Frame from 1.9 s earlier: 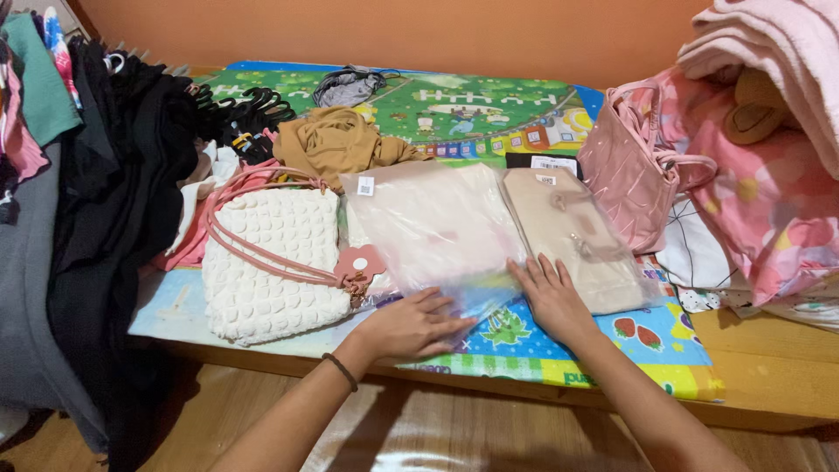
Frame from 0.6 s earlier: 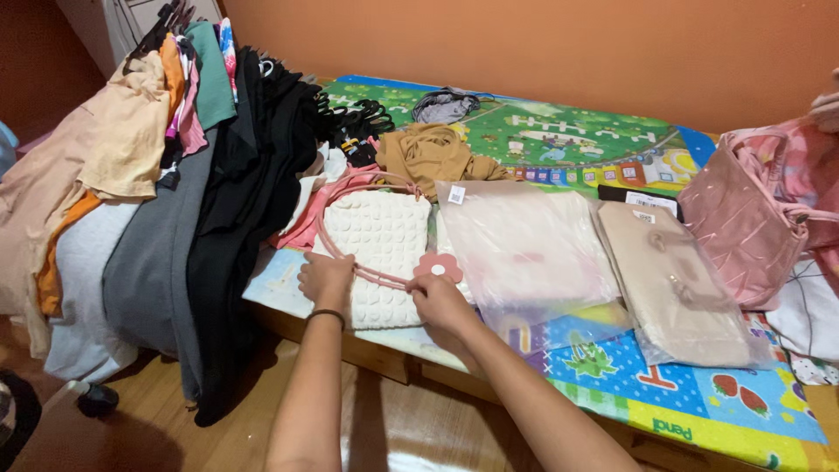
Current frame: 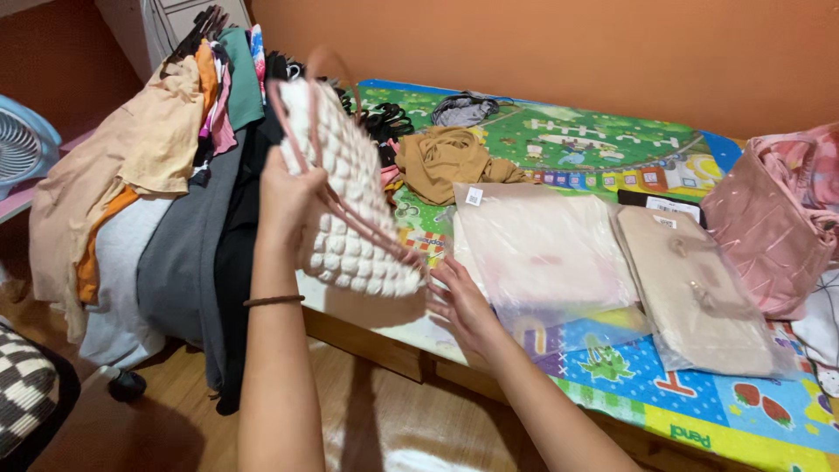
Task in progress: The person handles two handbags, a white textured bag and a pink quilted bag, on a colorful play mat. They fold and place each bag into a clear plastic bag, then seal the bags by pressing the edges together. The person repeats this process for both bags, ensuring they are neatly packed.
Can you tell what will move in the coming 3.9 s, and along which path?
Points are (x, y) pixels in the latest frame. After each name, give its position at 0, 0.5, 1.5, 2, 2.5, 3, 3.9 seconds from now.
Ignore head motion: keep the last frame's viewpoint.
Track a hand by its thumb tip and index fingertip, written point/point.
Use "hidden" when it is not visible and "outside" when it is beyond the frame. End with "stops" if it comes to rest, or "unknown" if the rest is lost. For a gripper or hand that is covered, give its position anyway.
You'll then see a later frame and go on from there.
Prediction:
white textured handbag with pink straps: (343, 197) (572, 182) (653, 280) (644, 291) (695, 296) (671, 303) (647, 281)
left hand: (319, 173)/(306, 158) (517, 186)/(504, 163) (639, 279)/(642, 269) (543, 223)/(549, 211) (680, 170)/(687, 170) (591, 253)/(588, 248) (724, 379)/(744, 332)
right hand: (443, 267)/(441, 259) (698, 223)/(686, 207) (719, 317)/(729, 306) (721, 319)/(741, 312) (820, 315)/(810, 299) (789, 325)/(786, 302) (758, 346)/(749, 335)

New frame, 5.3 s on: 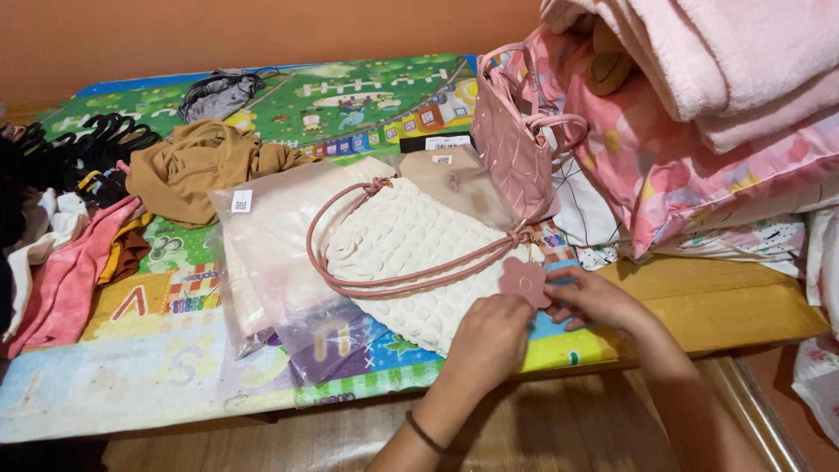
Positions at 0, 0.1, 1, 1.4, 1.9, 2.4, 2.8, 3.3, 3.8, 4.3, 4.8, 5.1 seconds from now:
white textured handbag with pink straps: (422, 262) (419, 259) (423, 260) (419, 259) (423, 258) (429, 261) (432, 265) (431, 264) (436, 262) (442, 267) (429, 267) (464, 214)
left hand: (525, 323)/(528, 314) (507, 304)/(499, 293) (545, 310)/(530, 290) (494, 302)/(478, 294) (459, 286)/(448, 258) (466, 315)/(482, 289) (383, 235)/(379, 206) (438, 356)/(448, 328) (440, 357)/(442, 328) (433, 343)/(413, 310) (414, 330)/(391, 307) (401, 346)/(382, 319)
right hand: (549, 287)/(547, 281) (546, 293)/(542, 285) (562, 275)/(548, 272) (537, 286)/(538, 297) (514, 282)/(522, 294) (498, 283)/(499, 293) (491, 285)/(501, 296) (507, 287)/(504, 295) (512, 276)/(552, 231) (537, 268)/(527, 262) (500, 287)/(495, 271) (558, 222)/(550, 204)

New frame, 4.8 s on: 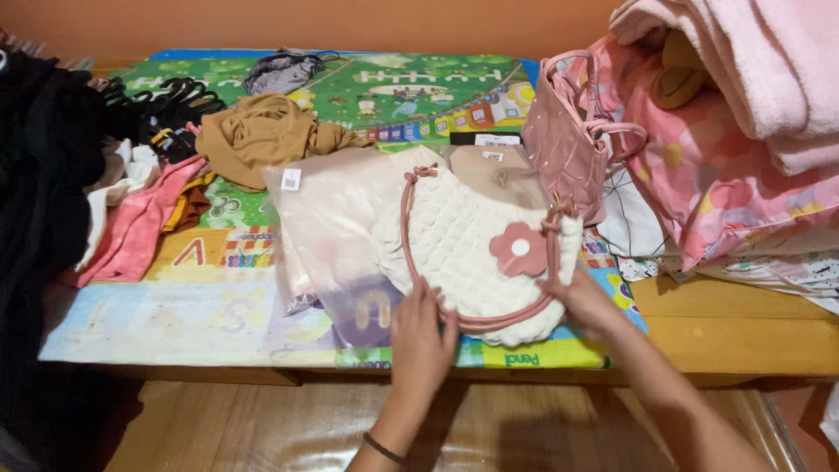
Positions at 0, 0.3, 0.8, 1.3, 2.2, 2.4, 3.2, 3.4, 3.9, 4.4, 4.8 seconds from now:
white textured handbag with pink straps: (472, 256) (511, 210) (523, 180) (525, 274) (521, 300) (536, 298) (313, 201) (209, 264) (191, 282) (174, 280) (174, 280)
clear plastic bag with QR label: (341, 243) (358, 238) (351, 239) (344, 227) (346, 219) (346, 223) (314, 242) stops
left hand: (455, 312)/(435, 288) (438, 327)/(423, 300) (407, 292)/(404, 288) (395, 238)/(389, 241) (402, 257)/(392, 235) (399, 273)/(391, 246) (179, 204)/(236, 190) (134, 257)/(122, 246) (103, 279)/(69, 265) (297, 235)/(299, 228) (343, 242)/(344, 231)
right hand: (538, 284)/(533, 269) (604, 225)/(597, 208) (639, 194)/(623, 186) (614, 280)/(592, 278) (609, 293)/(591, 293) (628, 294)/(614, 283) (393, 259)/(379, 239) (269, 267)/(265, 259) (278, 317)/(277, 330) (455, 207)/(455, 202) (579, 177)/(614, 142)

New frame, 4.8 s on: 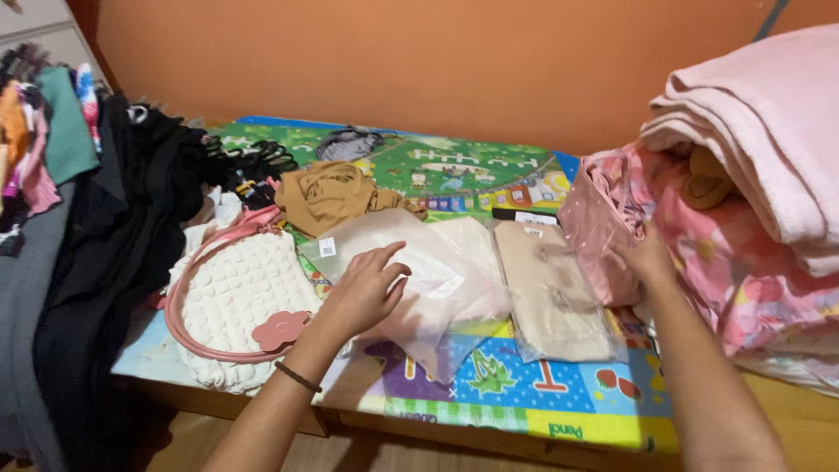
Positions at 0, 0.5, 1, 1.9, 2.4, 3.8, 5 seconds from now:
pink lettered handbag: (603, 233) (610, 172) (487, 263) (460, 326) (477, 321) (500, 318) (517, 324)
left hand: (402, 284)/(404, 275) (430, 271)/(425, 245) (399, 253)/(412, 243) (392, 305)/(395, 290) (392, 301)/(395, 285) (426, 279)/(425, 285) (464, 316)/(460, 303)
right hand: (612, 248)/(646, 219) (692, 181)/(680, 148) (594, 275)/(586, 253) (537, 346)/(527, 332) (566, 345)/(553, 332) (584, 316)/(566, 288) (595, 358)/(573, 343)

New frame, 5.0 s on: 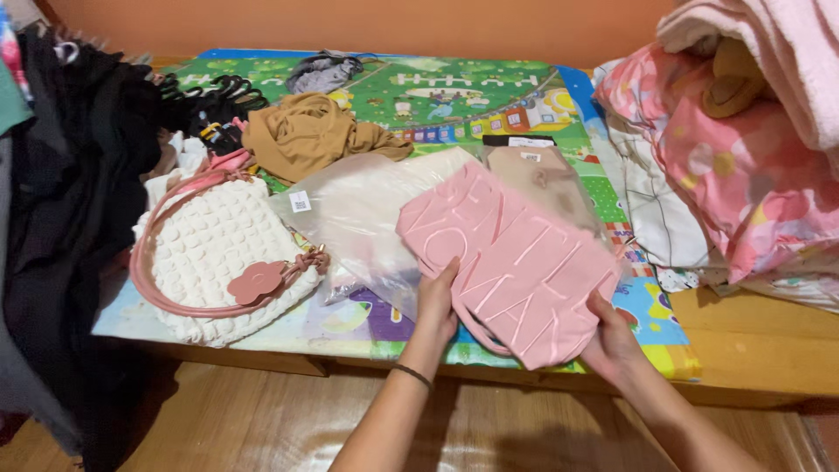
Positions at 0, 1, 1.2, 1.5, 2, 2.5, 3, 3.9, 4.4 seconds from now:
pink lettered handbag: (511, 265) (569, 253) (588, 240) (535, 277) (551, 275) (531, 277) (520, 282) (498, 247) (467, 239)
clear plastic bag with QR label: (367, 226) (389, 221) (391, 220) (377, 224) (378, 214) (373, 214) (387, 196) (422, 186) (385, 204)
left hand: (456, 259)/(453, 247) (445, 281)/(436, 273) (449, 282)/(446, 273) (452, 249)/(452, 250) (452, 212)/(447, 232) (447, 222)/(436, 199) (476, 183)/(466, 181) (409, 241)/(400, 241) (448, 281)/(434, 268)
right hand: (591, 295)/(570, 281) (653, 289)/(638, 285) (661, 286)/(641, 283) (620, 304)/(606, 300) (633, 302)/(623, 285) (610, 285)/(593, 278) (585, 281)/(563, 271) (570, 282)/(559, 268) (532, 275)/(524, 261)

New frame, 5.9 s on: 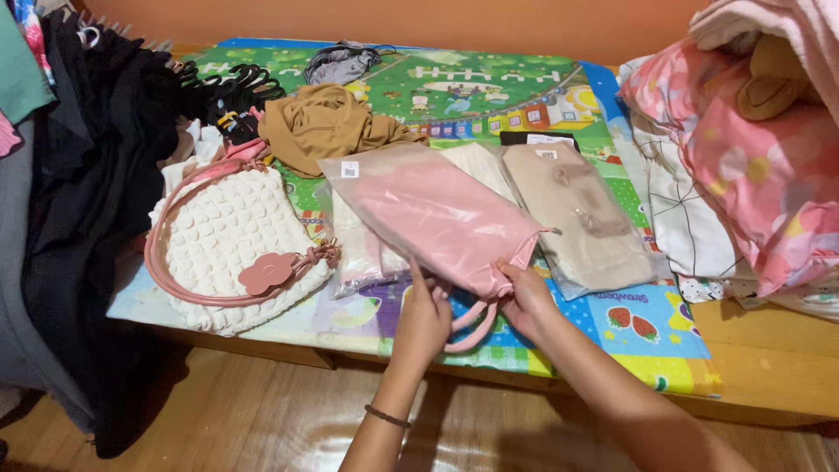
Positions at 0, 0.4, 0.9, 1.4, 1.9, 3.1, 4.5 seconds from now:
pink lettered handbag: (446, 220) (425, 225) (408, 220) (401, 222) (410, 219) (474, 225) (613, 178)
clear plastic bag with QR label: (426, 212) (418, 216) (403, 223) (396, 220) (403, 213) (460, 219) (403, 202)
left hand: (445, 292)/(410, 250) (437, 285)/(439, 293) (418, 312)/(406, 322) (471, 289)/(459, 254) (444, 308)/(444, 273) (344, 186)/(342, 197) (343, 237)/(335, 218)
right hand: (499, 260)/(492, 255) (475, 263)/(461, 259) (449, 236)/(436, 230) (462, 241)/(444, 248) (471, 232)/(447, 236) (566, 223)/(555, 225) (454, 240)/(449, 222)

